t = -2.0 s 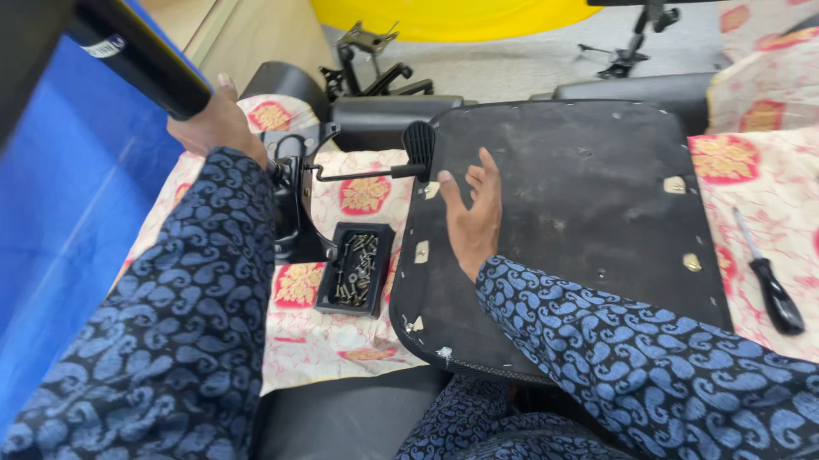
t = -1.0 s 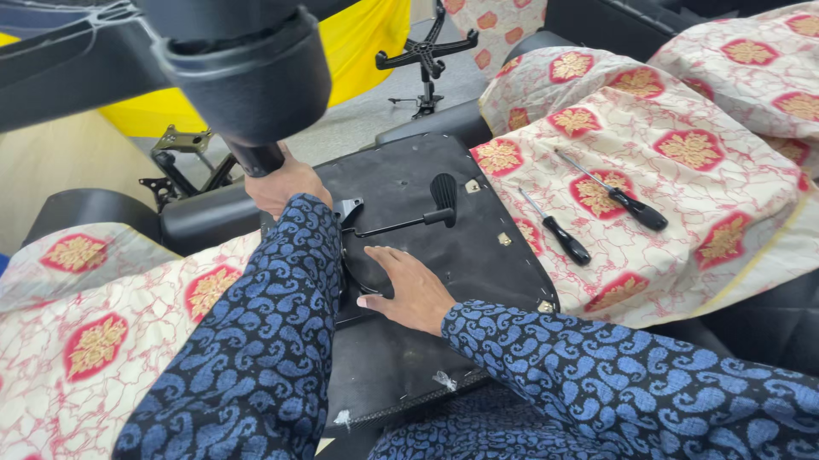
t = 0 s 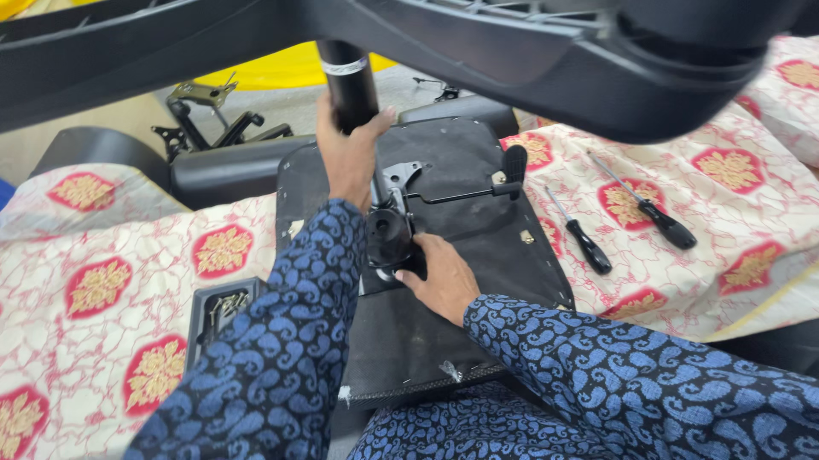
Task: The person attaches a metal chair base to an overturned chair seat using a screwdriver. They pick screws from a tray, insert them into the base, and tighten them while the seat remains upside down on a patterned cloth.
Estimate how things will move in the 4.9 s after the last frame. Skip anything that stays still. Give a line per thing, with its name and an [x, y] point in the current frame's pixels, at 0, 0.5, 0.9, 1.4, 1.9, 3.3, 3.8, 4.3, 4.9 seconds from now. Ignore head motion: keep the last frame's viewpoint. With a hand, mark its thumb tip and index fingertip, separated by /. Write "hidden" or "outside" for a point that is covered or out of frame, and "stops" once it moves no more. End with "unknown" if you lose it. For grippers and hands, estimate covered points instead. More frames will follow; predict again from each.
chair base with gas column and metal plate: [377, 189] [383, 188] [391, 184] [396, 180] [385, 187] [401, 185] stops
left hand: [389, 117]/[354, 91] [395, 96]/[348, 100] [391, 138]/[380, 138] [398, 136]/[386, 130] [359, 273]/[336, 257] [376, 304]/[366, 286] [379, 304]/[368, 285] [378, 304]/[368, 285] [298, 311]/[281, 305]
right hand: [402, 275]/[418, 237] [387, 273]/[409, 207] [381, 268]/[399, 219] [388, 266]/[407, 220] [458, 285]/[468, 243] [474, 281]/[476, 257] [473, 282]/[476, 258] [474, 282]/[477, 259] [484, 273]/[487, 254]

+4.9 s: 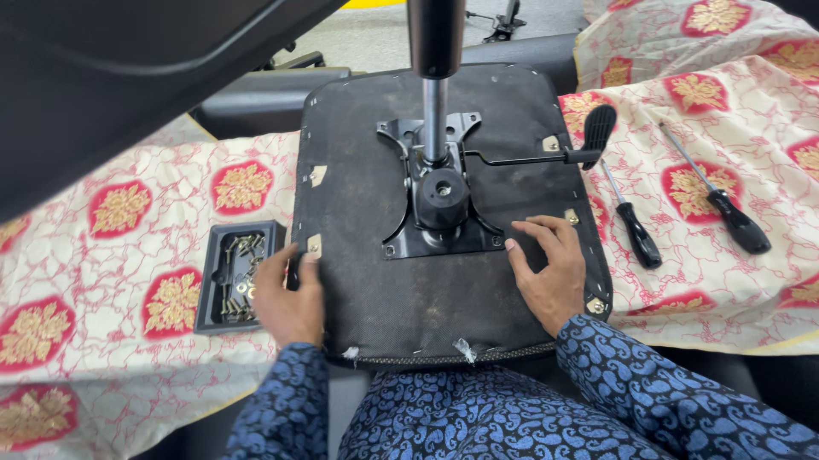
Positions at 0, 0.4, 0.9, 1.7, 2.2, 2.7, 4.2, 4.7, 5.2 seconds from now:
left hand: [311, 257]/[294, 248] [254, 278]/[247, 267] [263, 290]/[257, 273] [260, 267]/[241, 264] [257, 257]/[227, 252] [236, 247]/[206, 244] [505, 242]/[496, 234] [504, 243]/[498, 217] [503, 237]/[498, 228]
right hand: [511, 243]/[518, 223] [333, 302]/[324, 271] [295, 288]/[288, 264] [301, 287]/[297, 268] [308, 289]/[306, 272] [312, 273]/[312, 259] [510, 231]/[506, 226] stops

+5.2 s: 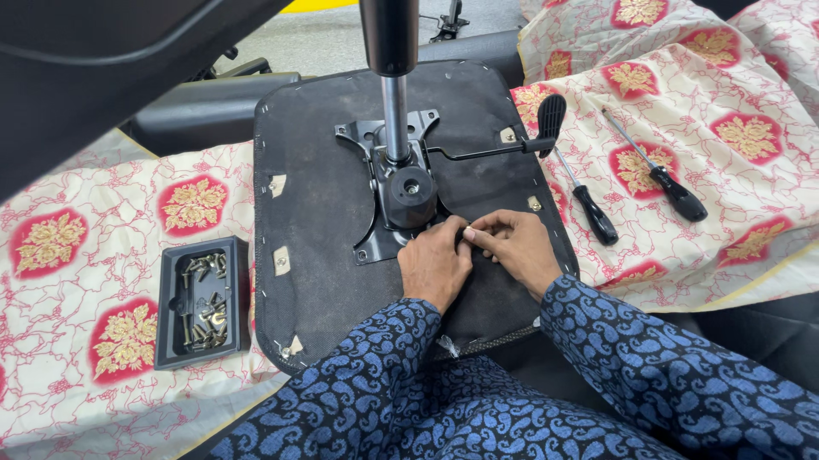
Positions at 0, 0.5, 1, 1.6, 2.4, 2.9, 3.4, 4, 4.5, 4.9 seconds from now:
smaller black-handled screwdriver: [584, 198] [584, 198] [612, 173] [544, 189] [514, 187] [517, 184] [503, 184] stops
right hand: [470, 232]/[473, 229] [579, 220]/[604, 203] [613, 183]/[618, 189] [555, 176]/[608, 124] [507, 174]/[530, 114] [511, 169]/[542, 102] [492, 163]/[500, 126] [503, 150]/[503, 116] [487, 145]/[488, 118] [489, 155]/[497, 122]

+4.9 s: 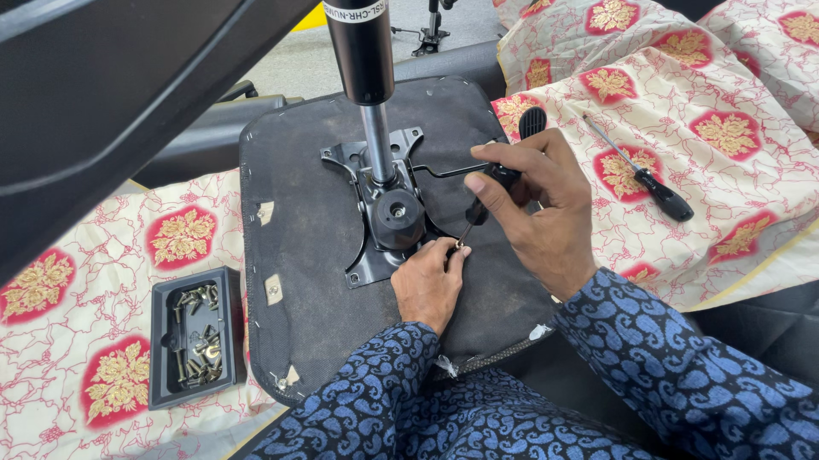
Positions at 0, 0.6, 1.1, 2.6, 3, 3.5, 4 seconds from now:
right hand: [471, 178]/[477, 146] [484, 173]/[483, 141] [483, 173]/[489, 149] [478, 176]/[483, 143] [493, 187]/[497, 143] [502, 183]/[501, 145] [496, 185]/[485, 149]

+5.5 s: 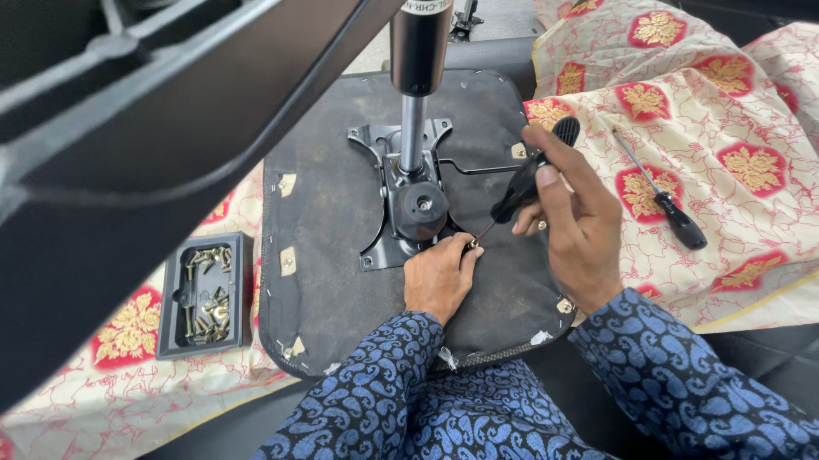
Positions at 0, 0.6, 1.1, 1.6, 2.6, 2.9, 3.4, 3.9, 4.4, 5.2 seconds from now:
smaller black-handled screwdriver: [508, 204] [506, 210] [508, 211] [503, 218] [507, 205] [500, 216] [505, 217] [504, 217] [503, 221] [504, 214]
right hand: [546, 176]/[536, 139] [536, 180]/[533, 135] [544, 180]/[543, 134] [538, 193]/[533, 142] [554, 158]/[537, 115] [501, 180]/[505, 160] [512, 178]/[516, 150] [511, 181]/[517, 149] [509, 180]/[511, 155] [545, 177]/[535, 129]

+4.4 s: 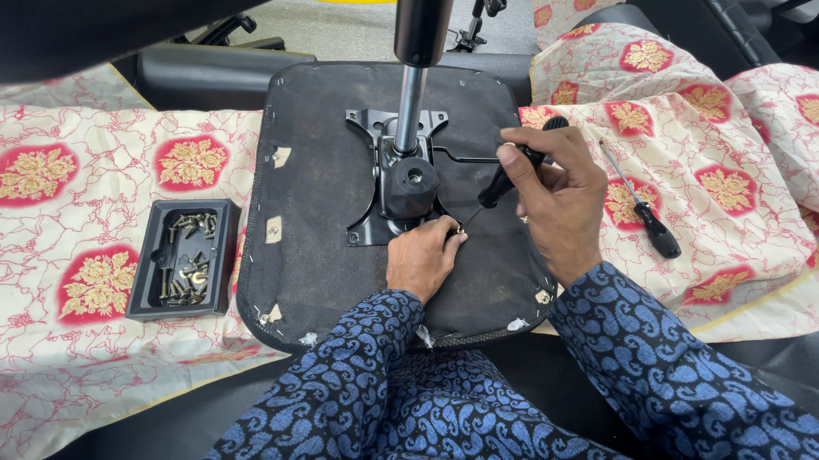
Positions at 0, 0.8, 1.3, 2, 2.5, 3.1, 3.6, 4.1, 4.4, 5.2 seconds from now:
right hand: [503, 151]/[507, 129] [536, 149]/[530, 106] [525, 152]/[520, 111] [510, 149]/[512, 122] [522, 151]/[519, 117] [519, 152]/[516, 123] [516, 157]/[522, 115] [519, 156]/[523, 115] [512, 147]/[512, 118] [532, 151]/[539, 111]

